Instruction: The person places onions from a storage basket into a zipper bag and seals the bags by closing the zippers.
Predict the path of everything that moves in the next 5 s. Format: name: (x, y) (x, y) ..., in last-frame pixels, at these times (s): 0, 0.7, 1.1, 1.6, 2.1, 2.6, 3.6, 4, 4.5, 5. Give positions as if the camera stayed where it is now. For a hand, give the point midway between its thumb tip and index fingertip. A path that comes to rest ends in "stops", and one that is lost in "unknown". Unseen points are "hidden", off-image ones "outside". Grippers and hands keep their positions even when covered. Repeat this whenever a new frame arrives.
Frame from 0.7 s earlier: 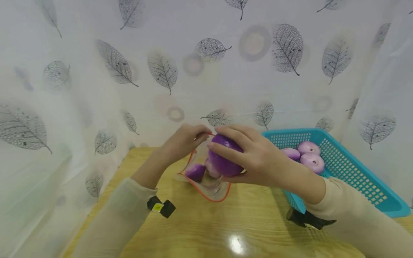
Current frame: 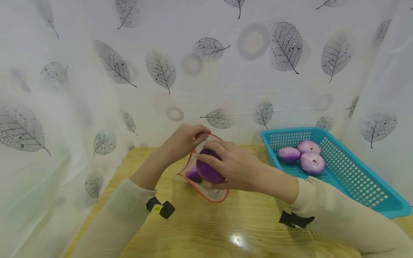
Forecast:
round purple onion: (211, 166) (210, 178) stops
right hand: (202, 173) (205, 171) (211, 169) (225, 164) (239, 159) (248, 153) (267, 139) (276, 135) (286, 130) (295, 131)

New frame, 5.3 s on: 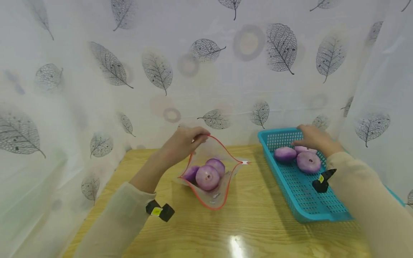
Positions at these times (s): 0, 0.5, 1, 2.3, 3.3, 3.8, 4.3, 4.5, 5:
large purple onion: (308, 162) (308, 162) (308, 162) (308, 167) (309, 163) (312, 158) (312, 154) (310, 152) (306, 149)
right hand: (295, 136) (302, 148) (302, 154) (300, 164) (300, 159) (304, 154) (303, 151) (302, 149) (297, 147)

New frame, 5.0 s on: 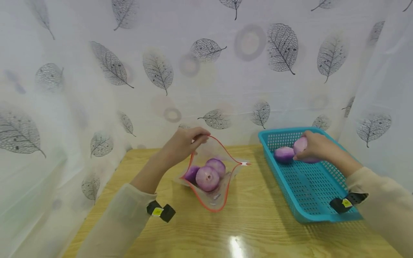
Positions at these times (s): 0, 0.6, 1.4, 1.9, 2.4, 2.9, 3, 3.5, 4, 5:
large purple onion: (307, 149) (297, 148) (287, 152) (276, 158) (264, 158) (247, 160) (242, 162) (222, 165) (214, 168) (209, 186)
right hand: (298, 148) (288, 148) (279, 152) (267, 159) (257, 155) (240, 164) (235, 166) (213, 170) (205, 175) (208, 170)

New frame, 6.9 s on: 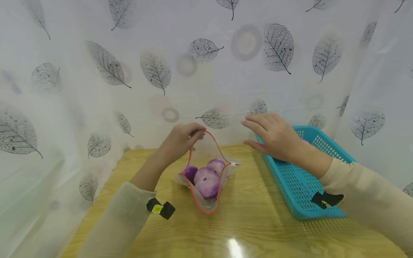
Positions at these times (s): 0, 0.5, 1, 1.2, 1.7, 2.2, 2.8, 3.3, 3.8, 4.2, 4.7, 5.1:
flat purple onion: (280, 152) (280, 152) (280, 152) (280, 152) (280, 152) (280, 152) (280, 152) (280, 152) (275, 152) (277, 157) (282, 162) (286, 166)
right hand: (242, 131) (249, 125) (257, 117) (261, 115) (269, 116) (274, 121) (277, 134) (275, 144) (273, 152) (274, 157) unknown

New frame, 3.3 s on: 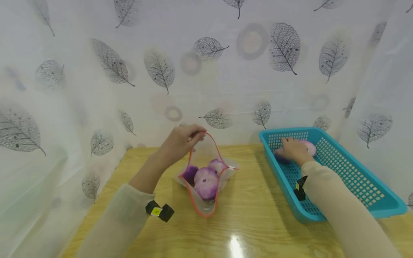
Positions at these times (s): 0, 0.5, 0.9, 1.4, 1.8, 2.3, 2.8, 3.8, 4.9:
flat purple onion: (282, 156) (284, 155) (285, 159) (290, 164) (294, 168) (299, 175) (300, 166) (293, 151) (259, 155)
right hand: (278, 145) (277, 153) (278, 159) unknown

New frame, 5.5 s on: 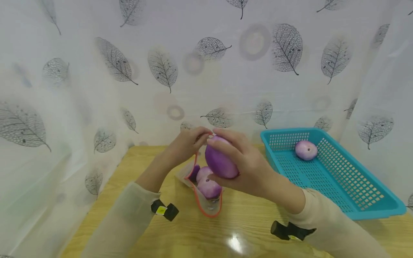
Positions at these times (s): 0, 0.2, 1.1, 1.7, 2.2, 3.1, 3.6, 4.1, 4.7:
clear zipper bag with red rim: (204, 181) (205, 184) (206, 183) (206, 180) (208, 177) stops
flat purple onion: (222, 158) (215, 160) (209, 163) (221, 167) stops
right hand: (209, 160) (203, 163) (198, 168) (202, 162) (212, 156) (240, 142) (252, 132) (267, 125) (285, 122)

